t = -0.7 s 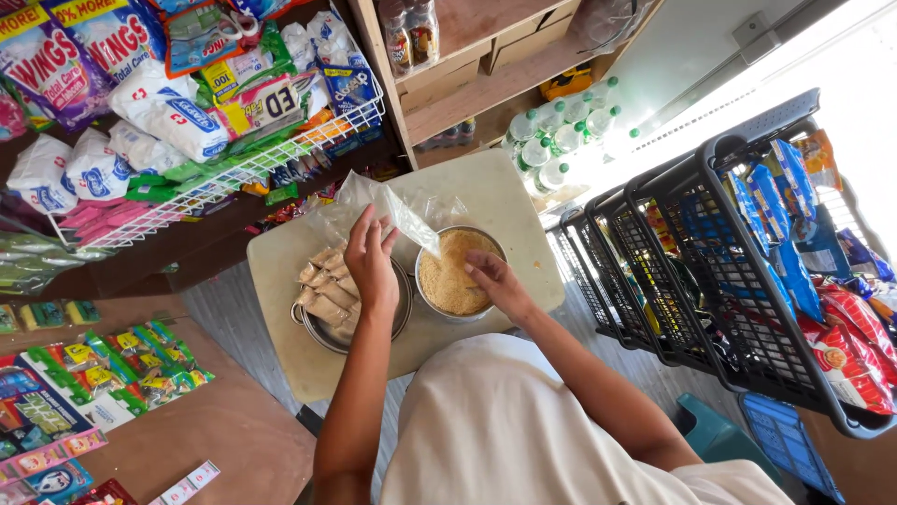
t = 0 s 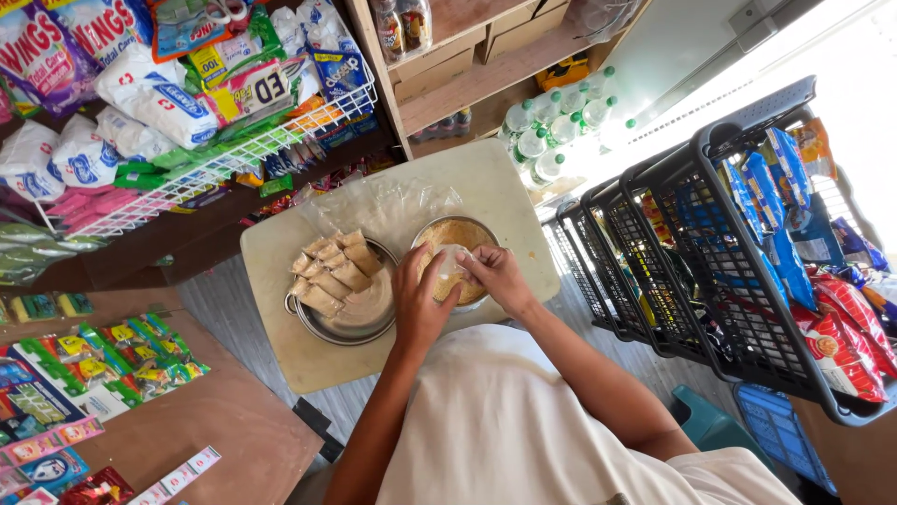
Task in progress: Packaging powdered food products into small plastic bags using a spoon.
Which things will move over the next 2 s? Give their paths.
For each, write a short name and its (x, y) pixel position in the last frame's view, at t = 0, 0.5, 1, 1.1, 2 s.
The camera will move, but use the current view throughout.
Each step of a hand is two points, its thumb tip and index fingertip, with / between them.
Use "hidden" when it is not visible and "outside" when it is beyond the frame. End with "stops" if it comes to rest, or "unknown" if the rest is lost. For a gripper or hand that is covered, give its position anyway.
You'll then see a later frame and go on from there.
small clear plastic bag: (447, 271) (452, 278) (456, 280) (458, 281) (470, 274)
left hand: (453, 281)/(439, 252) (445, 269)/(440, 264) (455, 275)/(447, 272) (455, 277)/(447, 274) (459, 289)/(453, 282)
right hand: (461, 257)/(468, 272) (476, 281)/(486, 254) (480, 287)/(485, 270) (481, 287)/(488, 270) (495, 266)/(503, 260)

